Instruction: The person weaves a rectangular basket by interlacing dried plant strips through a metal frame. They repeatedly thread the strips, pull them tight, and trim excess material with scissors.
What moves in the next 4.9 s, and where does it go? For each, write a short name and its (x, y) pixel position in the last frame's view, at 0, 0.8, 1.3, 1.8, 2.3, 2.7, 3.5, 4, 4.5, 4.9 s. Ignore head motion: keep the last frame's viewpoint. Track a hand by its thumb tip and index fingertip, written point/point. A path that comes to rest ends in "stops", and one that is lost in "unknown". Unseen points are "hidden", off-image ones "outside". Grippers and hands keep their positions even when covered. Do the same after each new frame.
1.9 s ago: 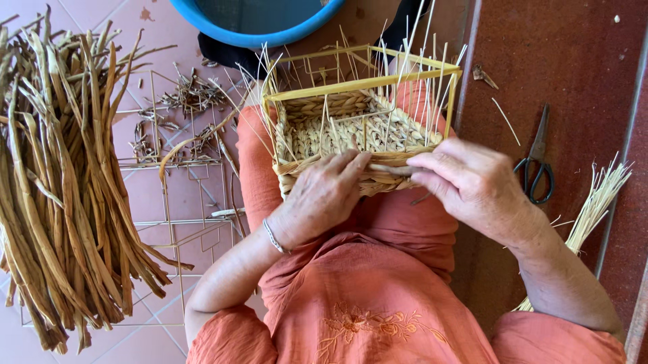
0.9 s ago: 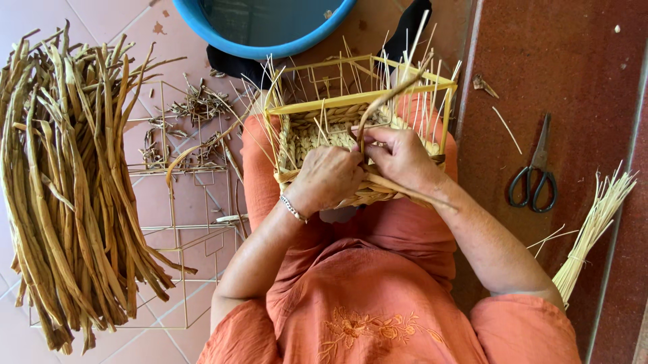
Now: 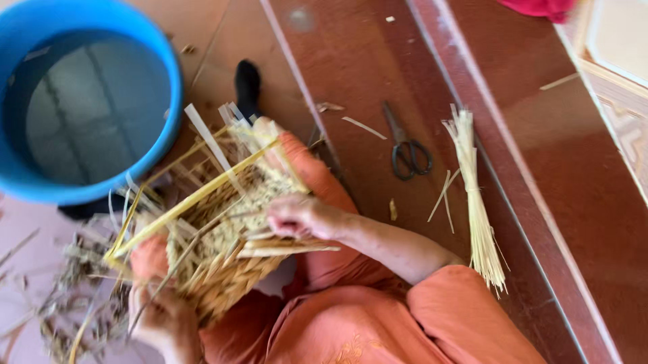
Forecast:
rectangular woven basket on metal frame: (211, 224) (213, 238) (215, 239) (243, 197) (252, 184) (171, 293) (211, 264) stops
long dried plant strip: hidden hidden hidden hidden hidden (40, 294) (324, 264) (319, 276) (350, 270) (378, 251)
left hand: (150, 283)/(168, 286) (148, 275)/(153, 274) (149, 281)/(156, 282) outside outside outside (260, 308)/(244, 297) (288, 284)/(286, 270) (321, 271)/(324, 245) (353, 237)/(353, 231)
right hand: (270, 212)/(285, 230) (308, 175)/(302, 195) (318, 172)/(319, 182) (332, 152)/(333, 168) (329, 143)/(340, 143) (252, 277)/(248, 275) (279, 295)/(267, 283) (302, 296)/(309, 276) (342, 251)/(333, 258) (368, 212)/(365, 216)

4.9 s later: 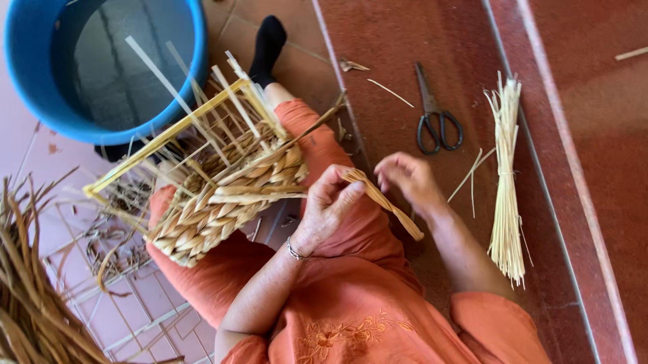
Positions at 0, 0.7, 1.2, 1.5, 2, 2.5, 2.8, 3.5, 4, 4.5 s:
rectangular woven basket on metal frame: (208, 174) (208, 174) (208, 174) (208, 174) (208, 174) (208, 174) (208, 174) (208, 174) (229, 177) (225, 168)
black-handled scissors: (432, 109) (431, 116) (395, 188) (391, 195) (389, 201) (432, 126) (450, 135) (441, 141) (428, 150) (428, 150)
long dried plant strip: (385, 202) (389, 183) (373, 188) (371, 194) (369, 198) (375, 193) (363, 223) (414, 142) (344, 200) (322, 164)
left hand: (358, 185)/(360, 180) (345, 157)/(343, 151) (341, 161)/(349, 153) (340, 168)/(347, 164) (342, 168)/(351, 166) (345, 180)/(340, 171) (358, 235)/(342, 235) (302, 288)/(304, 272) (252, 195)/(249, 179) (243, 208)/(252, 177)
right hand: (386, 167)/(382, 171) (421, 126)/(438, 118) (394, 220)/(398, 163) (386, 227)/(392, 166) (382, 226)/(393, 174) (422, 146)/(443, 129) (445, 154)/(459, 134) (387, 140)/(390, 133) (324, 214)/(320, 200) (308, 171)/(309, 153)

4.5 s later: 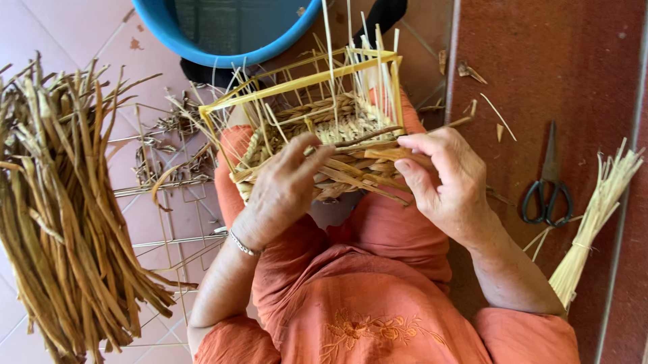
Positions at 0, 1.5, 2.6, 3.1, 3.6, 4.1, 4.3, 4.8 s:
rectangular woven basket on metal frame: (314, 129) (309, 138) (305, 138) (310, 141) (309, 136) (316, 117) (313, 116) (328, 121)
long dried plant strip: (415, 160) (456, 187) (371, 158) (390, 158) (366, 152) (406, 172) (414, 170) (422, 177)
left hand: (309, 174)/(333, 147) (348, 170)/(338, 118) (331, 166)/(327, 162) (335, 149)/(333, 127) (347, 164)/(341, 145) (313, 143)/(308, 131) (301, 140)/(298, 131) (308, 151)/(310, 138)
right hand: (396, 162)/(406, 144) (359, 142)/(358, 135) (358, 158)/(375, 155) (385, 147)/(397, 148) (354, 139)/(360, 134) (552, 155)/(551, 156) (541, 203)/(547, 200) (534, 194)/(560, 184)

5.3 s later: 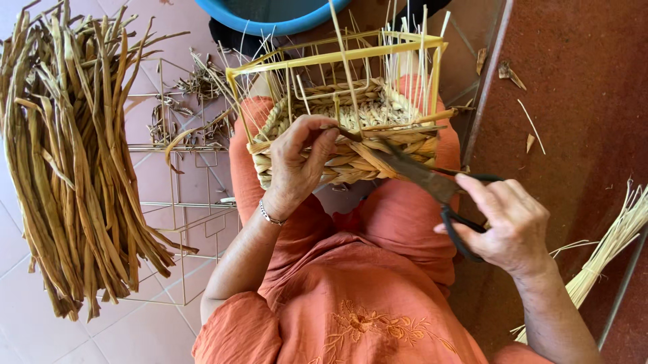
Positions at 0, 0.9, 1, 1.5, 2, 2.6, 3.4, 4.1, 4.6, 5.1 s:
rectangular woven basket on metal frame: (342, 113) (337, 108) (339, 104) (351, 106) (349, 115) (347, 114) (337, 124) (341, 125) (341, 125) (337, 133)
black-handled scissors: (435, 187) (446, 167) (464, 167) (535, 199) (563, 174) (608, 161) (589, 183) stops
long dried plant strip: (405, 164) (424, 169) (428, 167) (455, 182) (454, 186) (450, 186) (414, 184) (515, 131) (555, 123) (547, 106)
left hand: (333, 133)/(332, 123) (314, 126)/(314, 118) (306, 124)/(308, 120) (346, 141)/(348, 126) (351, 146)/(354, 134) (359, 141)/(350, 108) (372, 140)/(364, 143) (357, 138)/(355, 137) (374, 152)/(387, 131) (381, 150)/(383, 133)
right hand: (440, 223)/(464, 181) (424, 197)/(428, 163) (427, 208)/(441, 167) (497, 234)/(447, 196) (503, 195)/(482, 169) (552, 168)/(566, 161) (403, 149)/(422, 148) (420, 136)/(436, 125) (421, 123)/(426, 113) (416, 144)/(426, 128)

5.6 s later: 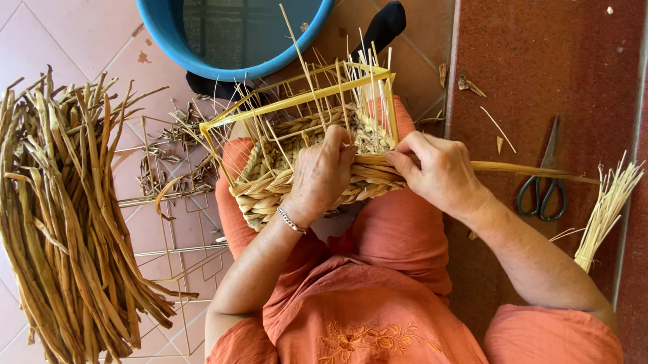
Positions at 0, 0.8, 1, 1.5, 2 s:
long dried plant strip: (476, 166) (474, 157) (461, 168) (433, 192) (415, 187)
left hand: (351, 148)/(345, 136) (367, 178)/(373, 149) (389, 182)/(373, 161) (362, 169)/(363, 160) (353, 150)/(336, 115)
right hand: (387, 159)/(404, 154) (385, 154)/(382, 145) (388, 142)/(400, 148) (381, 148)/(399, 147) (388, 147)/(391, 150)

